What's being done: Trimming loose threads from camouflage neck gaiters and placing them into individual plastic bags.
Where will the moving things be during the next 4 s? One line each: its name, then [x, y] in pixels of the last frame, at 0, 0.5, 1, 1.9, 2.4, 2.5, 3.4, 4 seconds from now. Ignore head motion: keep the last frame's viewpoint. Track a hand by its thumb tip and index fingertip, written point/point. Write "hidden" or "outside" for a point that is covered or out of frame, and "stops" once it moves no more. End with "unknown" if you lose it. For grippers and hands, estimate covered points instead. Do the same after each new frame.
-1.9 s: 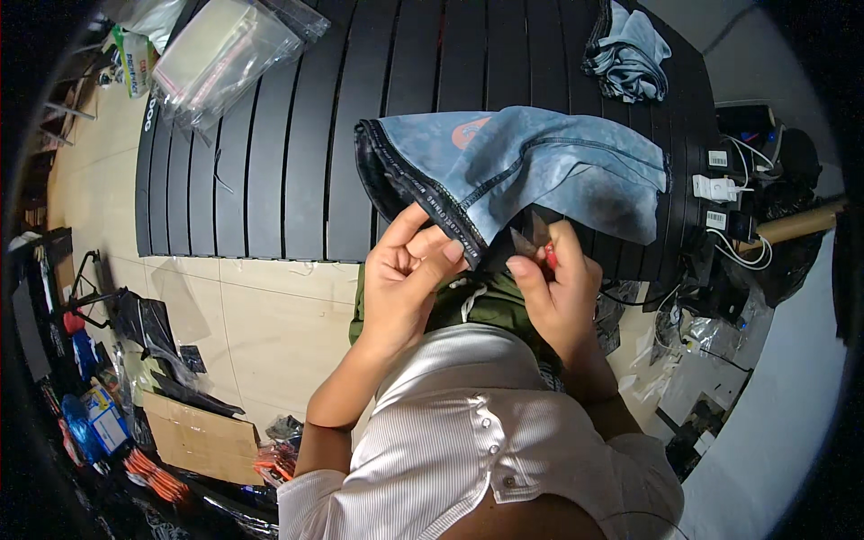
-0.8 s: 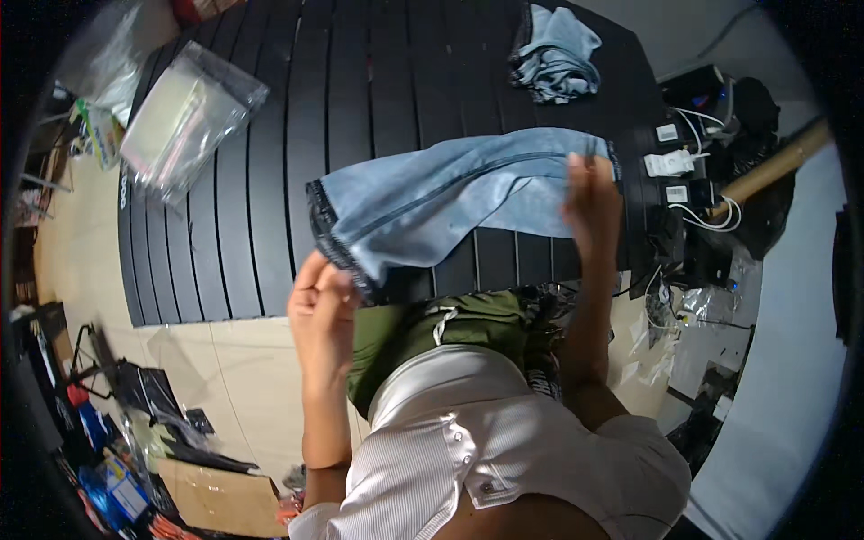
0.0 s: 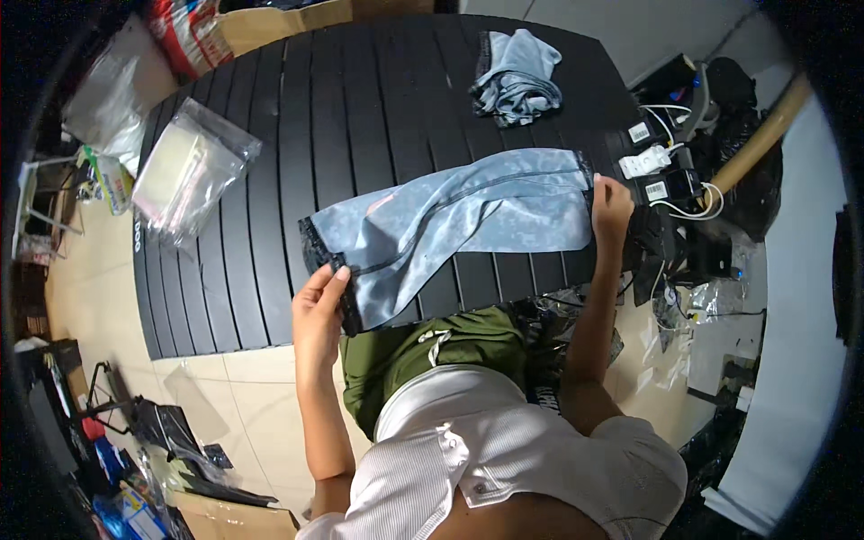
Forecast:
camouflage neck gaiter: [452, 220] [356, 284] [298, 394] [301, 412] [301, 162] [313, 166] [385, 241] [375, 249]
left hand: [341, 269]/[346, 265] [203, 336]/[211, 331] [130, 464]/[122, 448] [130, 387]/[135, 377] [126, 284]/[136, 266] [184, 291]/[188, 286] [251, 327]/[257, 337] [254, 323]/[267, 336]
right hand: [597, 179]/[603, 181] [494, 245]/[504, 247] [414, 298]/[408, 294] [443, 296]/[439, 292] [650, 172]/[625, 160] [581, 192]/[562, 184] [544, 246]/[552, 243] [555, 227]/[556, 231]

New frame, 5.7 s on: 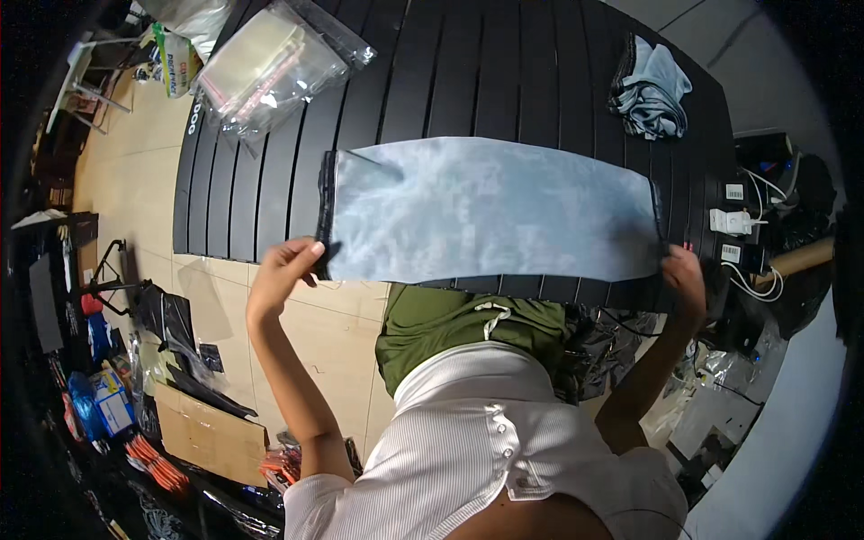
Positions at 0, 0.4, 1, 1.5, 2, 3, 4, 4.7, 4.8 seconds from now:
camouflage neck gaiter: [493, 209] [507, 195] [507, 207] [505, 203] [506, 198] [478, 197] [491, 192] [492, 206] [508, 171]
left hand: [312, 235]/[313, 251] [291, 160]/[304, 161] [305, 182]/[306, 210] [313, 178]/[317, 189] [311, 184]/[314, 189] [283, 172]/[282, 164] [607, 250]/[602, 233] [615, 375]/[636, 362] [592, 286]/[609, 270]
right hand: [673, 249]/[671, 254] [684, 194]/[682, 200] [647, 221]/[642, 240] [644, 239]/[651, 233] [637, 249]/[641, 248] [408, 329]/[400, 332] [611, 243]/[622, 240] [506, 81]/[493, 74] [471, 40]/[460, 37]

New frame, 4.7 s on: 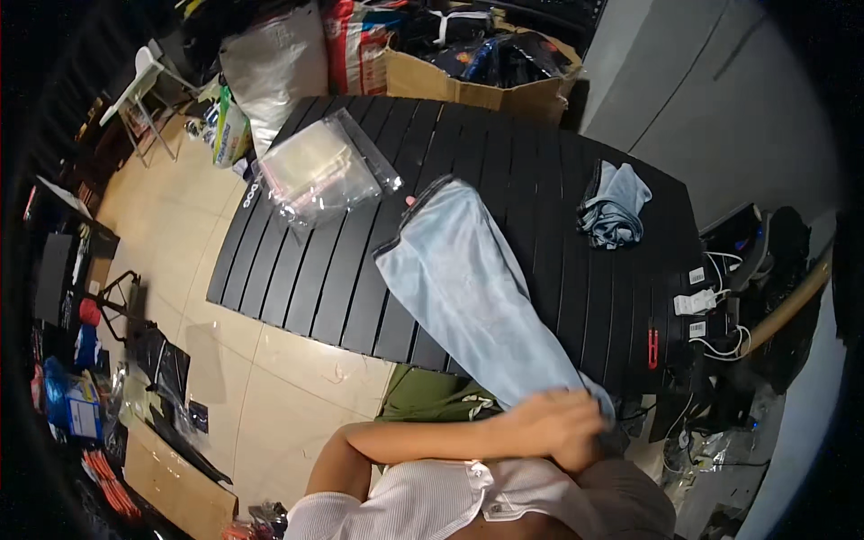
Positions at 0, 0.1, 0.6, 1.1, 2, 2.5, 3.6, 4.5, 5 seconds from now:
camouflage neck gaiter: [479, 297] [491, 271] [472, 212] [512, 250] [513, 277] [506, 283] [514, 317] [508, 258] [484, 293]
left hand: [585, 431]/[602, 416] [558, 358]/[570, 343] [379, 155]/[379, 152] [350, 165]/[351, 158] [375, 176]/[374, 177] [385, 286]/[363, 276] [391, 263]/[394, 225] [548, 444]/[565, 422] [393, 237]/[386, 229]
right hand: [494, 207]/[486, 202] [472, 176]/[465, 173] [569, 229]/[549, 222] [667, 234]/[658, 227] [655, 269]/[645, 267] [605, 356]/[622, 313] [630, 324]/[625, 313] [434, 255]/[412, 246] [547, 384]/[567, 382]

